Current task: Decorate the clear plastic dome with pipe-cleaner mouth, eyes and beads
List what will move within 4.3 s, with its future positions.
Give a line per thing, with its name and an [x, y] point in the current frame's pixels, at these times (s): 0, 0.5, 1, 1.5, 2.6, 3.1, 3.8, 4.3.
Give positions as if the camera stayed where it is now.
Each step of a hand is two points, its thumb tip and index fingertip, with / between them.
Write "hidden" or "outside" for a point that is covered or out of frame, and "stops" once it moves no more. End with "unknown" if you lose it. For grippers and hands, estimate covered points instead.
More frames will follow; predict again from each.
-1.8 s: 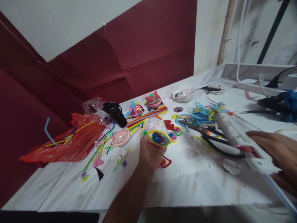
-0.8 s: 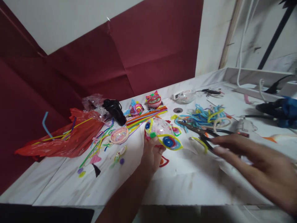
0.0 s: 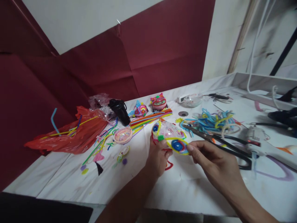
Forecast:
left hand: [168, 139]/[162, 127] [167, 139]/[162, 128] [170, 140]/[163, 128] [169, 140]/[163, 128] [166, 137]/[168, 138] stops

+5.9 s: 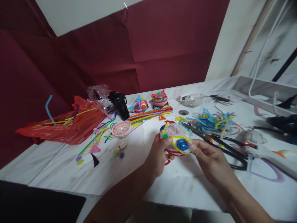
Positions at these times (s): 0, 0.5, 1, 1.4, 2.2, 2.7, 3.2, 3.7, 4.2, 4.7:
clear plastic dome with pipe-cleaner face: [175, 138] [178, 139] [179, 140] [179, 140] [180, 141] [188, 145] [199, 152] [198, 152] [192, 151] [192, 153]
right hand: [189, 146]/[184, 144] [192, 147]/[186, 146] [193, 147]/[187, 145] [192, 148]/[188, 148] [195, 148]/[190, 149] [205, 152]/[200, 154] [216, 161]/[205, 158] [215, 161]/[205, 159] [207, 158]/[203, 159] [208, 163]/[203, 163]

